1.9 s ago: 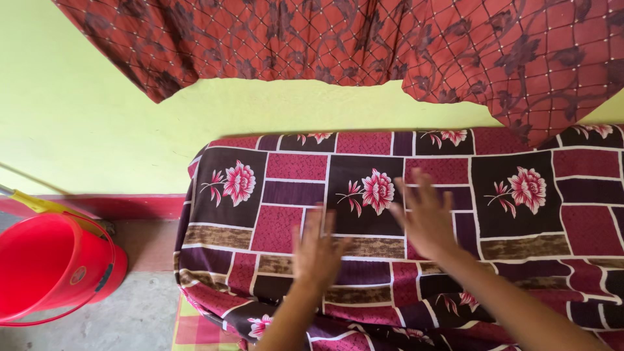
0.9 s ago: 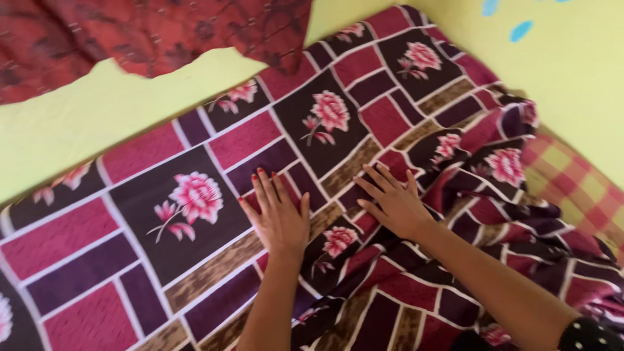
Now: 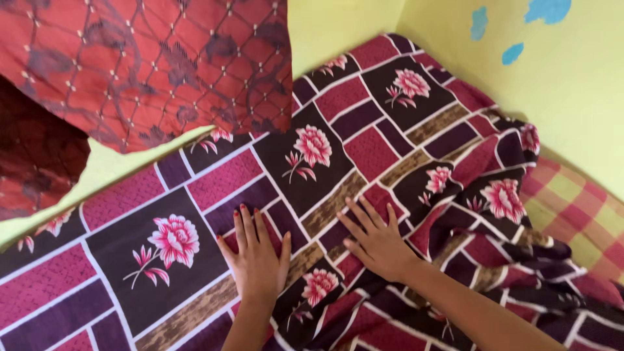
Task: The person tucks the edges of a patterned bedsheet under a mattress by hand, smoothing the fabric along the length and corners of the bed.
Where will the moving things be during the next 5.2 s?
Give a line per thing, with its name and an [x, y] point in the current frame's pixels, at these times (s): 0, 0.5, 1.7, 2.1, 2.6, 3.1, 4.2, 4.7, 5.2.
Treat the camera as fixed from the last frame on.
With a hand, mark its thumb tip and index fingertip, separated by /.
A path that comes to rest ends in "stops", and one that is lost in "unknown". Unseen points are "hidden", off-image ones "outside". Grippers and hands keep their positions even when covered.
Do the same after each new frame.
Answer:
maroon floral patchwork bedsheet: [317, 224] [342, 195] [361, 190] [348, 179] [351, 173] [346, 163] [351, 159] [351, 145] [337, 143]
left hand: [285, 233]/[251, 210] [285, 224]/[251, 194] [379, 214]/[361, 185] [356, 213]/[338, 175] [348, 208]/[330, 171] [411, 186]/[395, 154] [534, 206]/[516, 197] [396, 134]/[384, 115] [385, 132]/[373, 114]
right hand: [346, 243]/[339, 212] [414, 164]/[412, 139] [421, 179]/[423, 151] [440, 172]/[439, 142] [502, 136]/[508, 133] [485, 133]/[483, 149] [506, 145]/[509, 151] [432, 104]/[436, 86] [439, 86]/[440, 92]

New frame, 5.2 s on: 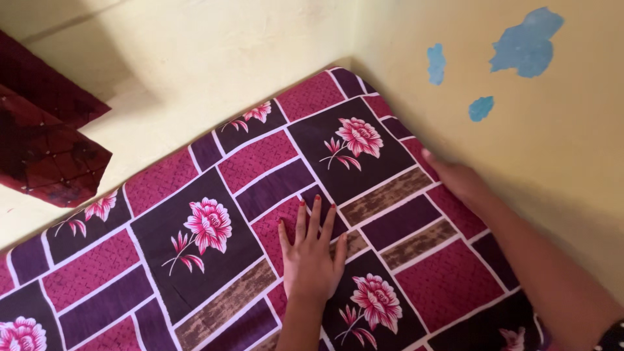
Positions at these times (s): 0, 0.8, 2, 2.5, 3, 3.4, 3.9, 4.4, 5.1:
maroon floral patchwork bedsheet: [288, 239] [285, 239] [284, 252] [284, 252] [287, 256] [285, 277] [282, 322] [278, 346] [284, 347]
left hand: [344, 234]/[331, 202] [341, 233]/[327, 203] [342, 227]/[326, 198] [343, 230]/[327, 201] [342, 231]/[325, 203] [341, 252]/[322, 225] [351, 324]/[321, 287] outside/[332, 327] outside/[337, 326]
right hand: [424, 154]/[430, 153] [398, 136]/[409, 130] [412, 129]/[421, 122] [366, 139]/[377, 115] [384, 156]/[395, 129] [399, 186]/[410, 154] [427, 253]/[439, 220] [448, 299]/[461, 264] [436, 302]/[441, 251]

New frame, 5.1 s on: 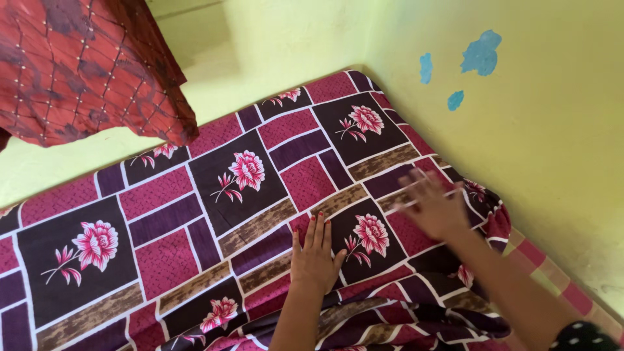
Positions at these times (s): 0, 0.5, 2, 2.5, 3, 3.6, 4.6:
left hand: [344, 250]/[327, 219] [343, 254]/[330, 221] [366, 255]/[353, 223] [368, 255]/[352, 221] [297, 229]/[279, 204] [241, 233]/[210, 217] [188, 239]/[149, 233]
right hand: [398, 206]/[406, 175] [337, 251]/[329, 219] [371, 226]/[379, 191] [372, 226]/[381, 191] [374, 225]/[383, 190] [374, 224]/[386, 190] [374, 229]/[388, 192]

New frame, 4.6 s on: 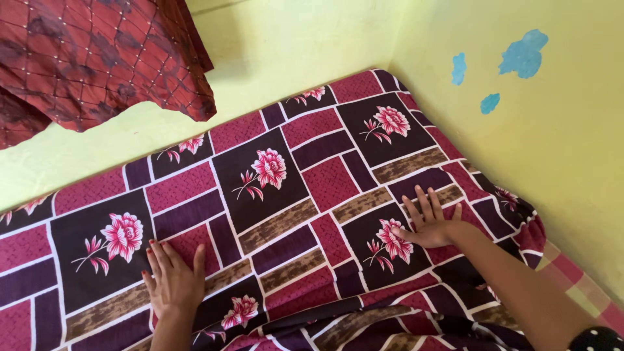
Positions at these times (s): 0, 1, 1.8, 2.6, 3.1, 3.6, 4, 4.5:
maroon floral patchwork bedsheet: [307, 229] [306, 226] [331, 252] [341, 265] [334, 263] [339, 265] [342, 272] [347, 269]
left hand: [203, 246]/[163, 239] [204, 234]/[167, 225] [364, 265]/[342, 237] [370, 290]/[352, 259] [358, 294]/[346, 258] [356, 299]/[345, 264] [362, 307]/[353, 272] [368, 323]/[354, 271]
right hand: [393, 236]/[406, 197] [395, 240]/[406, 200] [392, 261]/[390, 239] [490, 331]/[501, 297] [527, 311]/[557, 295] [484, 323]/[480, 316] [519, 330]/[537, 309] outside

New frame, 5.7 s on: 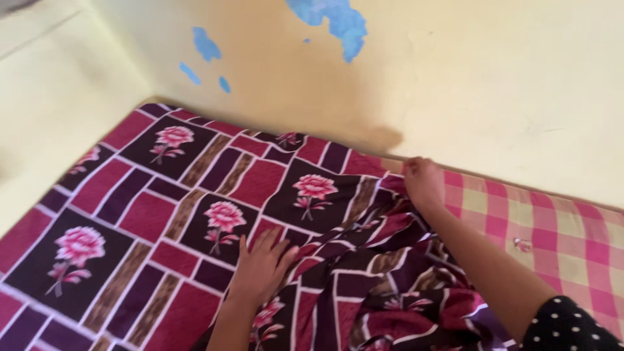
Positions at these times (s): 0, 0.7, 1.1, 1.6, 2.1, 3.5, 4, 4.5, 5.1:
maroon floral patchwork bedsheet: [224, 249] [246, 218] [266, 202] [274, 203] [323, 212] [304, 207] [318, 207] stops
left hand: [293, 252]/[284, 240] [324, 177]/[332, 147] [344, 148]/[354, 133] [348, 159]/[349, 153] [380, 154]/[378, 148] [358, 155]/[350, 150] [373, 146]/[366, 140] [378, 143]/[369, 134] [375, 165]/[374, 152]
right hand: [410, 167]/[408, 163] [378, 180]/[383, 179] [405, 159]/[413, 157] [428, 170]/[421, 152] [478, 191]/[473, 197] [522, 195]/[541, 189] [524, 190]/[528, 195] [524, 178]/[531, 178] [516, 180]/[531, 187]

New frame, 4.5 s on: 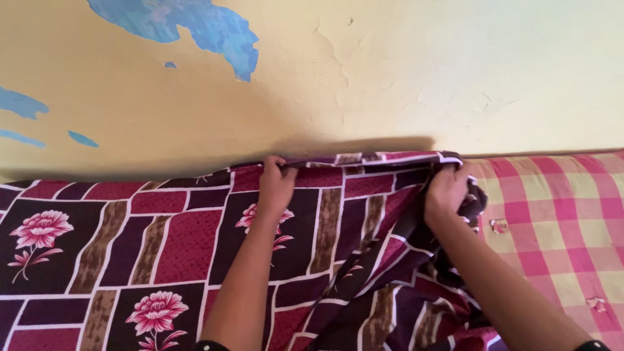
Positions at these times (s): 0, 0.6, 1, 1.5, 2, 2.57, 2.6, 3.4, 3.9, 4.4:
maroon floral patchwork bedsheet: [239, 263] [243, 264] [247, 262] [253, 264] [254, 266] [260, 272] [261, 273] [262, 272] [224, 286] [212, 282]
left hand: [294, 167]/[282, 160] [296, 198]/[292, 182] [301, 199]/[295, 178] [307, 184]/[288, 170] [303, 169]/[275, 190] [311, 178]/[280, 184] [311, 178]/[282, 181] [294, 166]/[275, 170] [211, 210]/[192, 192] [87, 228]/[75, 207]
right hand: [453, 164]/[459, 160] [446, 166]/[461, 169] [326, 221]/[336, 193] [365, 177]/[383, 160] [354, 164]/[368, 180] [352, 170]/[363, 170] [352, 170]/[363, 164] [372, 164]/[386, 165] [364, 209]/[374, 180] [294, 209]/[336, 187]

